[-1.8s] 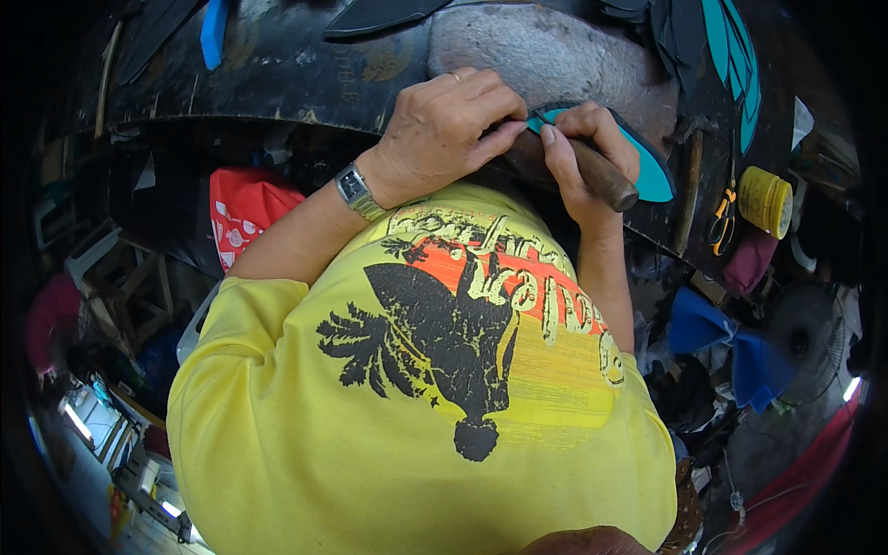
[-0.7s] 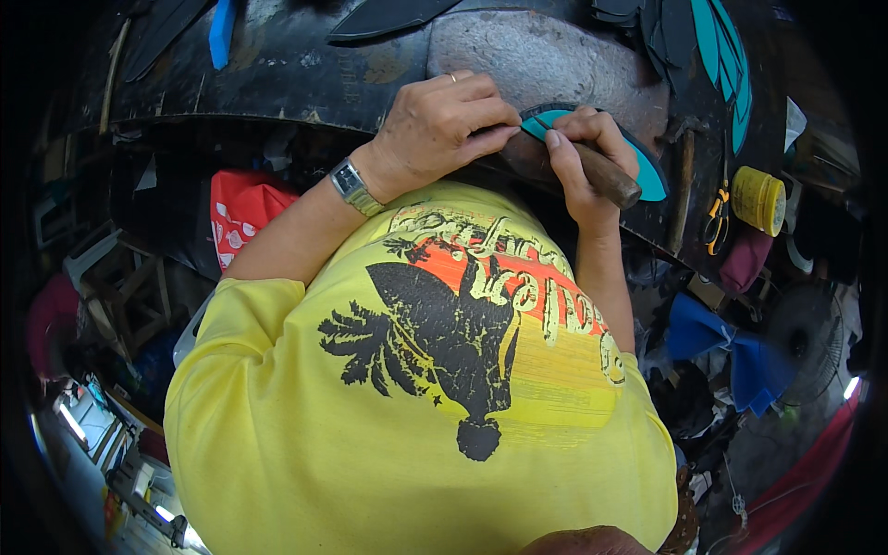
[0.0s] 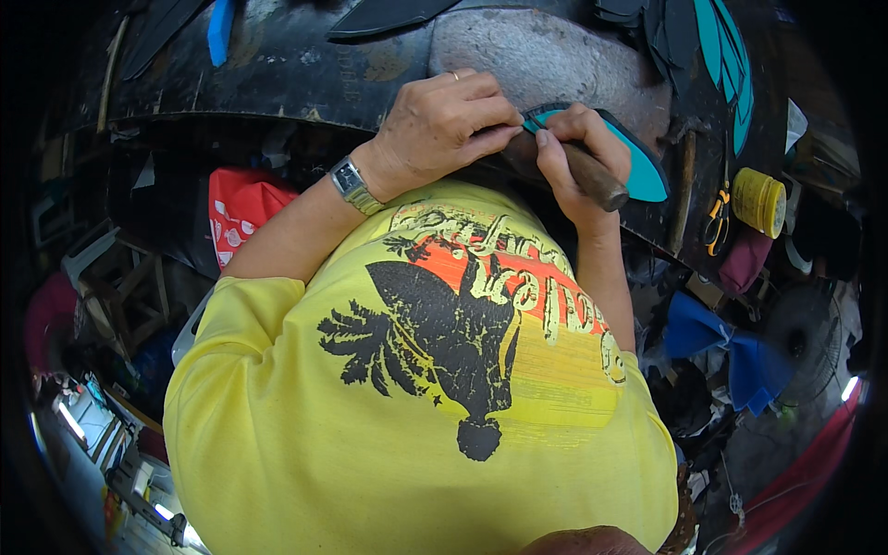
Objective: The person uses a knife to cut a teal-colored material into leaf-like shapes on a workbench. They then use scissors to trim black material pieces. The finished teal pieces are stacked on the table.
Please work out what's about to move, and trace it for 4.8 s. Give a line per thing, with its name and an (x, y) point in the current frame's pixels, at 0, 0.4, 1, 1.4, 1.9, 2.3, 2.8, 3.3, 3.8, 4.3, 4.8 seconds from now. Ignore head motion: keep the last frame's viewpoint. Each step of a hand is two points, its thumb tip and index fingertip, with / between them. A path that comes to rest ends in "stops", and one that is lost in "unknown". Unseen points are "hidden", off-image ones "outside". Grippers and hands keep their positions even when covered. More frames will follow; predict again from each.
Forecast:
wooden-handled awl tool: (590, 175) (595, 172) (590, 175) (592, 177) (594, 175) (590, 175) (590, 176) (633, 160) (736, 186) (715, 210) (676, 214)
teal and black leaf-shaped piece: (629, 154) hidden hidden hidden (629, 152) (611, 146) (587, 140) (563, 134) (601, 133) stops
hammer with wooden handle: (687, 178) (687, 178) (687, 178) (687, 178) (687, 178) (687, 178) (687, 178) (687, 178) (687, 178) (707, 154) (663, 93)
right hand: (536, 135)/(551, 139) (537, 134)/(550, 136) (537, 141)/(552, 140) (538, 142)/(553, 142) (536, 140)/(549, 138) (534, 141)/(550, 141) (532, 140)/(548, 141) (584, 126)/(591, 130) (712, 140)/(711, 142) (694, 176)/(705, 176) (628, 150)/(655, 109)

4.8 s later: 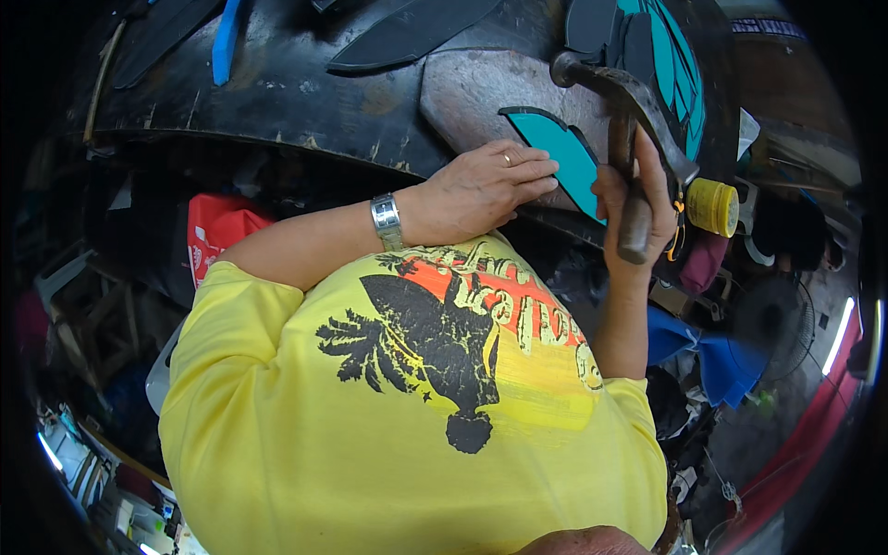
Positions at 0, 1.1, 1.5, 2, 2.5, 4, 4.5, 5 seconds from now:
wooden-handled awl tool: (635, 225) (624, 234) (646, 209) (644, 188) (628, 176) (677, 217) (613, 169) (607, 187)
teal and black leaf-shaped piece: (566, 158) (574, 177) (577, 186) (630, 127) (618, 39) hidden hidden hidden
teal and black leaf-shaped piece: (413, 31) (413, 31) (413, 31) (413, 31) (413, 31) (582, 120) (540, 160) (548, 168)
hammer with wooden handle: (622, 122) (616, 174) (657, 181) (663, 216) stops
left hand: (511, 212)/(555, 184) (519, 207)/(554, 185) (534, 212)/(579, 182) (598, 125)/(593, 107) (618, 29)/outside (507, 74)/(514, 61) (529, 142)/(532, 128) (524, 152)/(530, 145)
right hand: (590, 172)/(614, 136) (598, 204)/(619, 172) (647, 199)/(667, 179) (639, 149)/(651, 139) (623, 144)/(637, 136) (692, 179)/(673, 152) (573, 123)/(581, 125) (571, 156)/(579, 161)

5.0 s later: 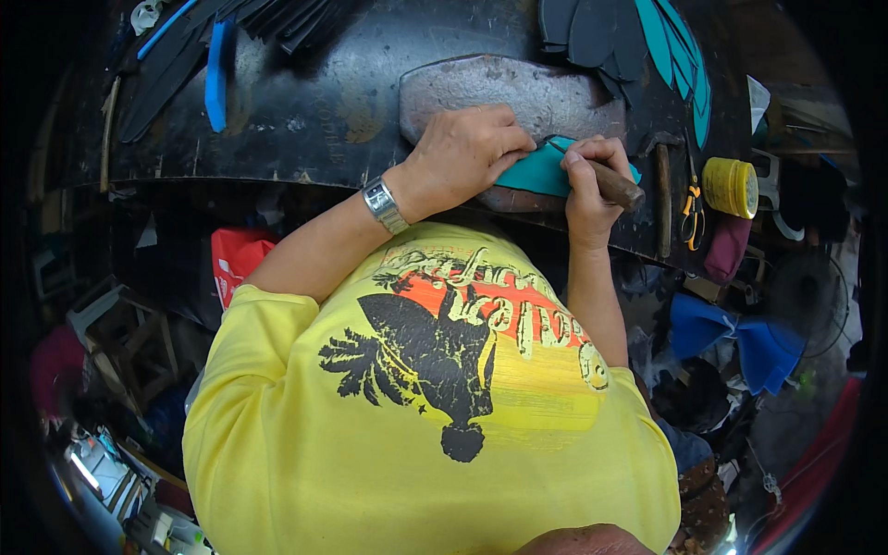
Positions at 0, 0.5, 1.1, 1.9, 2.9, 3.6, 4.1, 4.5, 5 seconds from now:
wooden-handled awl tool: (608, 182) (601, 183) (560, 197) (574, 198) stops
left hand: (518, 157)/(523, 149) (517, 154)/(525, 144) (501, 159)/(513, 148) (502, 159)/(517, 147) (503, 165)/(506, 153) stops
right hand: (566, 153)/(575, 158) (559, 155)/(568, 163) (534, 160)/(544, 169) (538, 160)/(548, 168) (530, 167)/(541, 168) stops

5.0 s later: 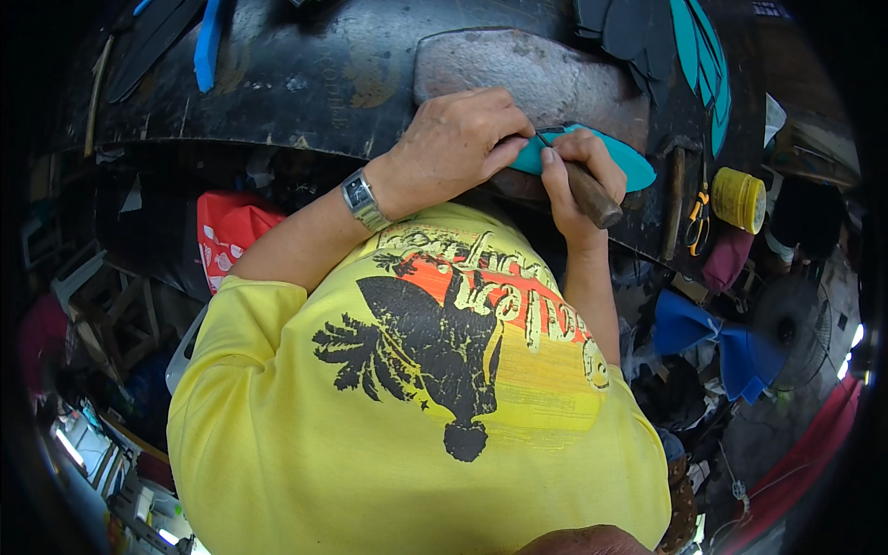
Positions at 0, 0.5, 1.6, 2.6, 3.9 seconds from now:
teal and black leaf-shaped piece: (558, 151) (559, 151) (560, 152) (610, 163) (612, 162)

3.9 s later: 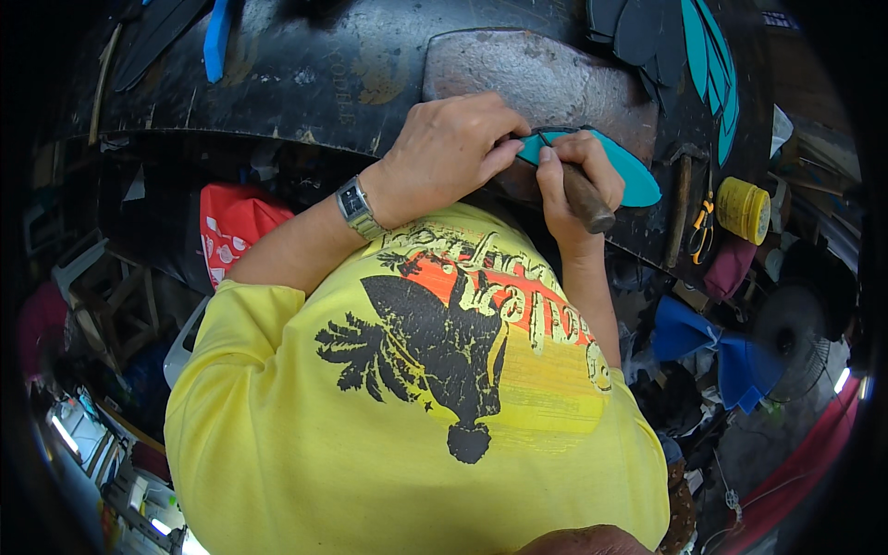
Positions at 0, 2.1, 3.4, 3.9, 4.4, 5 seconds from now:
left hand: (516, 146)/(524, 128) (508, 155)/(514, 141) (501, 154)/(501, 140) (497, 157)/(506, 145) stops
right hand: (541, 151)/(556, 155) (529, 166)/(546, 168) (525, 161)/(542, 164) (537, 161)/(548, 162) (523, 165)/(539, 166) (530, 164)/(543, 166)

